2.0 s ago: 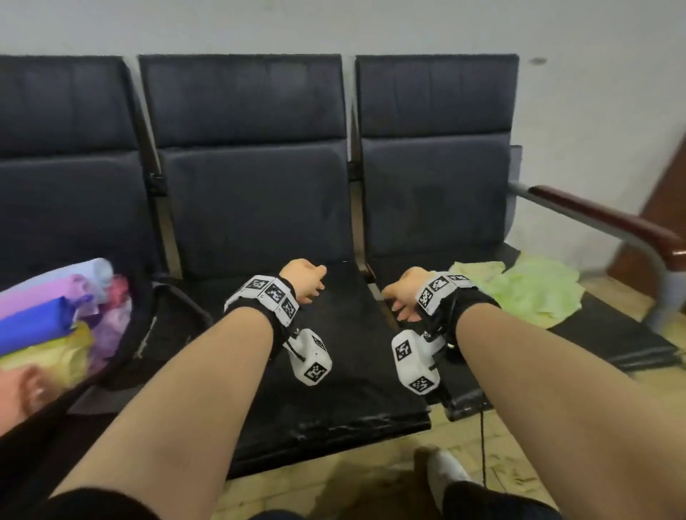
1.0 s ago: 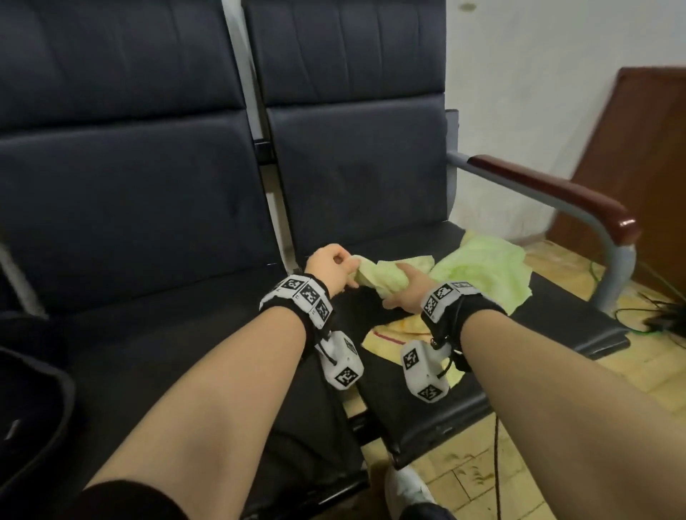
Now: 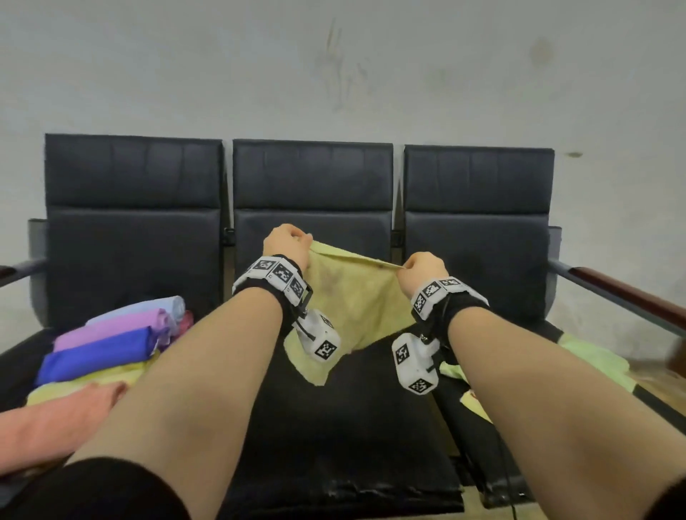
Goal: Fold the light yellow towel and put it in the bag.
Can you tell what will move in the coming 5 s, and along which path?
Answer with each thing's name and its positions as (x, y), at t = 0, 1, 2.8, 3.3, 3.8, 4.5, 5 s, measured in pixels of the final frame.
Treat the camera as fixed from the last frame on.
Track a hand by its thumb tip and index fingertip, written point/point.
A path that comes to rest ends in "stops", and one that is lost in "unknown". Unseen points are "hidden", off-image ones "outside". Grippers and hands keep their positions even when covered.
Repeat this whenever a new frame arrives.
light yellow towel: (352, 300) (307, 354) (337, 405) (337, 409) (345, 398) (332, 392) (330, 395)
left hand: (307, 230)/(306, 235) (235, 226)/(236, 243) (283, 388)/(275, 386) (296, 433)/(297, 435) (330, 401)/(323, 382) (326, 447)/(324, 440) (309, 424)/(304, 433)
right hand: (407, 273)/(402, 275) (394, 297)/(408, 296) (394, 389)/(399, 390) (396, 428)/(392, 417) (372, 446)/(381, 448) (369, 447)/(363, 436) (359, 435)/(353, 431)

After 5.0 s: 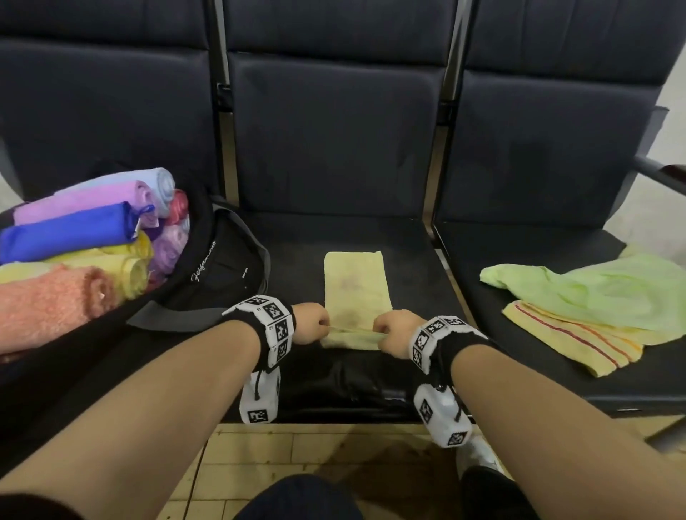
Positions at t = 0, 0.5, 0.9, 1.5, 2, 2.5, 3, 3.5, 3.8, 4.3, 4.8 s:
light yellow towel: (356, 299) (361, 311) (360, 309) (357, 323) (355, 330) (354, 327) (352, 340) (347, 317) (297, 247) (119, 225) (126, 254)
left hand: (327, 326)/(321, 334) (324, 326)/(343, 327) (336, 345)/(341, 338) (336, 337)/(342, 332) (330, 317)/(330, 315) (332, 331)/(336, 322) (331, 327)/(322, 316) (328, 300)/(317, 304) (248, 227)/(245, 223) (14, 217)/(15, 206) (37, 241)/(21, 224)
right hand: (385, 341)/(377, 336) (400, 336)/(388, 326) (394, 343)/(379, 334) (380, 337)/(377, 336) (381, 323)/(385, 315) (375, 334)/(369, 325) (365, 331)/(366, 310) (362, 314)/(366, 305) (312, 244)/(304, 240) (89, 215)/(95, 202) (91, 233)/(116, 225)

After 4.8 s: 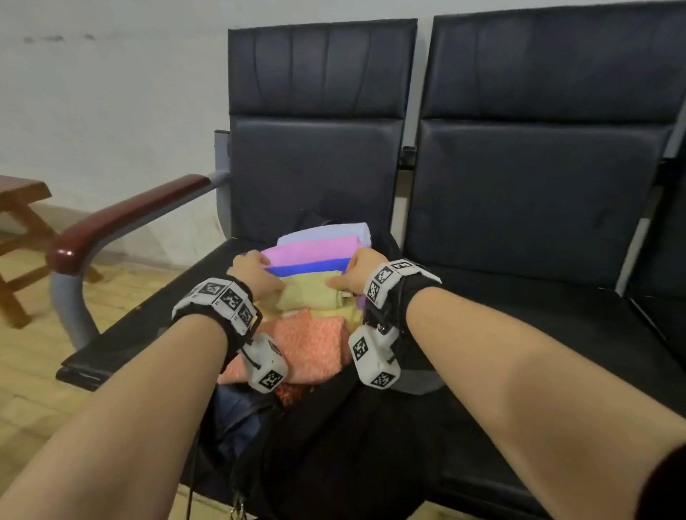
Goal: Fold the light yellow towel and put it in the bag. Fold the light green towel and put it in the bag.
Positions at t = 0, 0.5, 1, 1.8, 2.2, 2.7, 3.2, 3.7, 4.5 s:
light yellow towel: (308, 292) (287, 285) stops
light green towel: outside outside outside outside outside outside outside outside (672, 296)
left hand: (280, 282)/(267, 265) (461, 287)/(443, 267) outside outside outside outside outside outside (573, 148)/(567, 163)
right hand: (327, 282)/(349, 277) (519, 315)/(541, 314) outside outside outside outside outside outside outside

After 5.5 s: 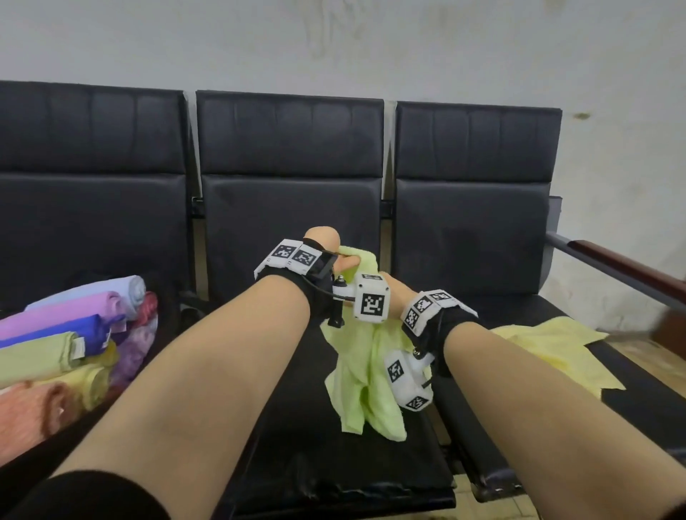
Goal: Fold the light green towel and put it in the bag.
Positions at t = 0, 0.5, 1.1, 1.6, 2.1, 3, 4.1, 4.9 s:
light green towel: (362, 354) (364, 352) (351, 358) (361, 372) (354, 380) (349, 370) (339, 374) (262, 351)
left hand: (342, 230)/(354, 230) (368, 301)/(361, 292) (313, 265)/(319, 259) (361, 332)/(350, 339) (353, 334)/(340, 328) (334, 306)/(327, 304) (325, 301)/(337, 303) (208, 217)/(221, 209)
right hand: (353, 291)/(365, 295) (376, 289)/(373, 289) (381, 297)/(384, 292) (387, 308)/(379, 314) (350, 345)/(353, 332) (338, 306)/(336, 309) (321, 295)/(341, 302) (355, 336)/(357, 332)

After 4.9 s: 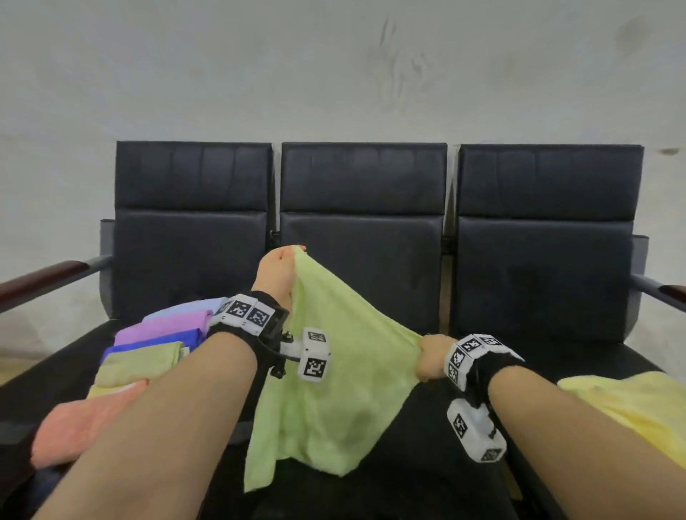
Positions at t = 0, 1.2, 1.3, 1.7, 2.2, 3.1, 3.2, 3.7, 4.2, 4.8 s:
light green towel: (334, 375) (340, 358) (340, 354) (362, 318) (379, 371) (392, 392) (391, 393) (412, 346) (421, 347) (392, 351)
left hand: (297, 253)/(308, 247) (243, 245)/(257, 247) (244, 229)/(252, 234) (236, 195)/(242, 199) (292, 251)/(285, 258) (399, 240)/(396, 243) (402, 229)/(397, 239) (397, 285)/(407, 243) (372, 240)/(371, 242) (363, 240)/(354, 241)
right hand: (420, 369)/(421, 366) (444, 294)/(443, 293) (448, 289)/(447, 287) (472, 228)/(472, 237) (462, 273)/(462, 277) (383, 255)/(404, 246) (391, 249)/(408, 244) (426, 220)/(420, 218) (469, 207)/(460, 213) (427, 238)/(430, 239)

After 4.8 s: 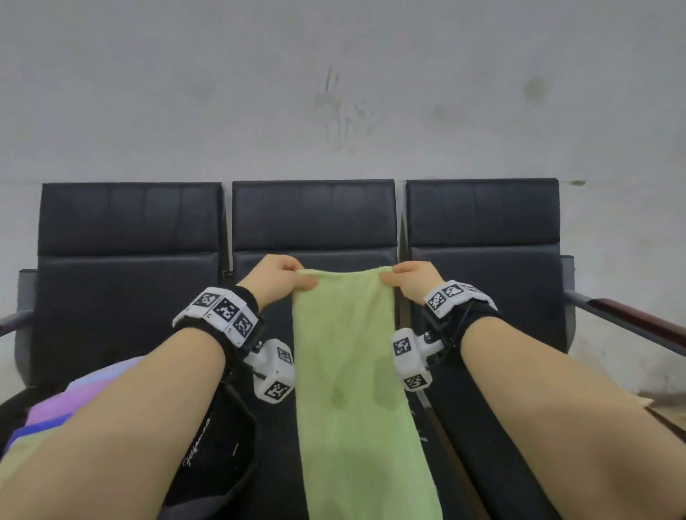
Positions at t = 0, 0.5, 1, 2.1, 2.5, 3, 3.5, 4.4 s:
light green towel: (354, 397) (338, 342) (339, 485) (338, 491) (336, 499) (337, 495) (346, 518) outside
left hand: (317, 281)/(308, 283) (311, 368)/(310, 360) outside outside outside outside outside outside
right hand: (381, 275)/(384, 275) (379, 353)/(383, 350) outside (405, 498)/(394, 489) outside outside/(377, 515) outside (390, 517)/(394, 501)

